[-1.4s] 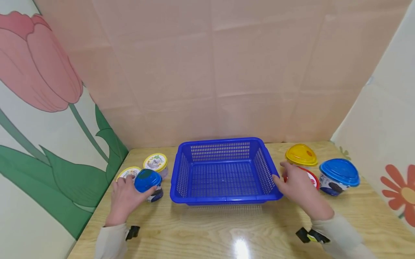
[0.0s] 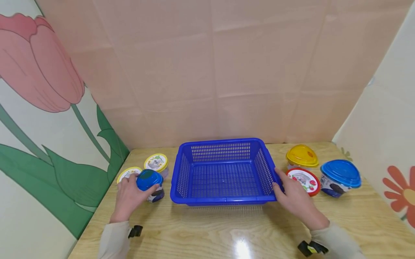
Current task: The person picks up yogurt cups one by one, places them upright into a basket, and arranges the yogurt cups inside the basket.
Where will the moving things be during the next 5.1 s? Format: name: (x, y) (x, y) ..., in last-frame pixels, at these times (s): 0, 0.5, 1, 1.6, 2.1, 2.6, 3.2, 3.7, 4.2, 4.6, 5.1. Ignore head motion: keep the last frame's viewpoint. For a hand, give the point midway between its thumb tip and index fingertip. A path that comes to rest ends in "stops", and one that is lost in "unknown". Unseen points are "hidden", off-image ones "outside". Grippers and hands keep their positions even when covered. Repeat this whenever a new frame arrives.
small yogurt cup with blue and green lid: (150, 184) (151, 184) (152, 183) (152, 179) (152, 176) (152, 173) (153, 170) (155, 168) (158, 164) (158, 163) (159, 161)
left hand: (154, 180) (156, 179) (156, 177) (156, 173) (155, 170) (155, 167) (157, 164) (159, 162) (162, 159) (163, 157) (163, 154)

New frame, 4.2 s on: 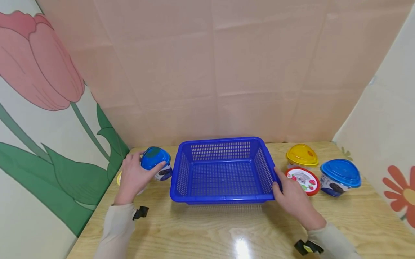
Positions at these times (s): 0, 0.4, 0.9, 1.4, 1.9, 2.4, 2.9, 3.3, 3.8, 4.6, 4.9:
small yogurt cup with blue and green lid: (158, 163) (157, 161) (159, 159) (164, 157) (170, 153) (178, 151) (183, 149) (187, 148) (189, 148) (192, 150) (194, 151)
left hand: (161, 158) (162, 156) (163, 153) (169, 151) (175, 148) (184, 144) (189, 142) (192, 141) (194, 141) (198, 143) (200, 144)

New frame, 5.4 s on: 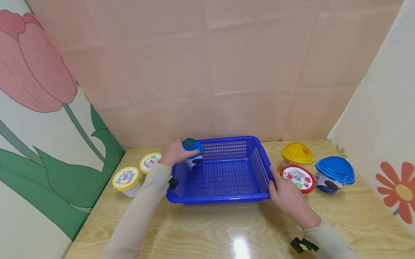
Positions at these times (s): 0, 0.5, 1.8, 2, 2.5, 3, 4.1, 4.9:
left hand: (199, 147) (201, 147) (200, 150) (199, 151) (199, 153) (199, 156) (189, 149) (145, 165)

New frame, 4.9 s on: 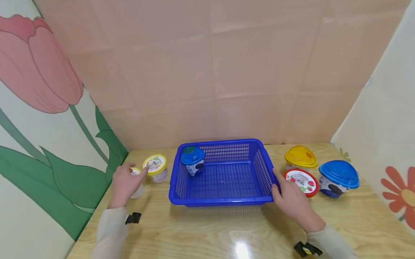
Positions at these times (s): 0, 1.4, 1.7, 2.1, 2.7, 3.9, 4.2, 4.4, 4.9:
left hand: (148, 166) (136, 180) (136, 180) (135, 180) (136, 181) (135, 179) (136, 178) (136, 177) (137, 175)

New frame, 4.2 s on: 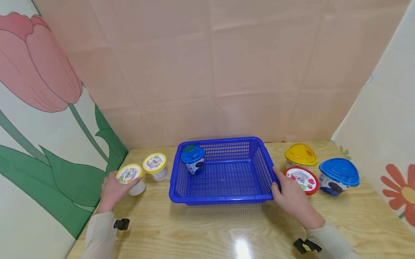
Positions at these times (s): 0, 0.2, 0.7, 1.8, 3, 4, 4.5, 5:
white yogurt cup with yellow-rimmed lid: (131, 179) (131, 179) (133, 176) (135, 172) (142, 166) (154, 160) (163, 159) (172, 160)
left hand: (136, 177) (136, 176) (137, 173) (140, 168) (146, 163) (159, 156) (169, 155) (177, 156)

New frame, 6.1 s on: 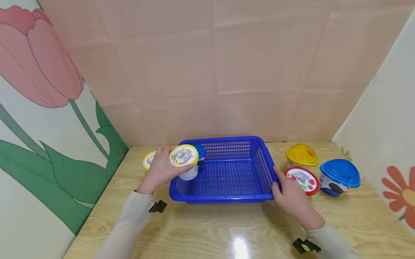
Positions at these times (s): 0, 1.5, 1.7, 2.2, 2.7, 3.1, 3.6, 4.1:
white yogurt cup with yellow-rimmed lid: (185, 161) (192, 171) (193, 171) (194, 176) (194, 178) stops
left hand: (192, 157) (198, 166) (198, 167) (200, 173) (199, 175) (199, 173) (199, 177) (198, 178)

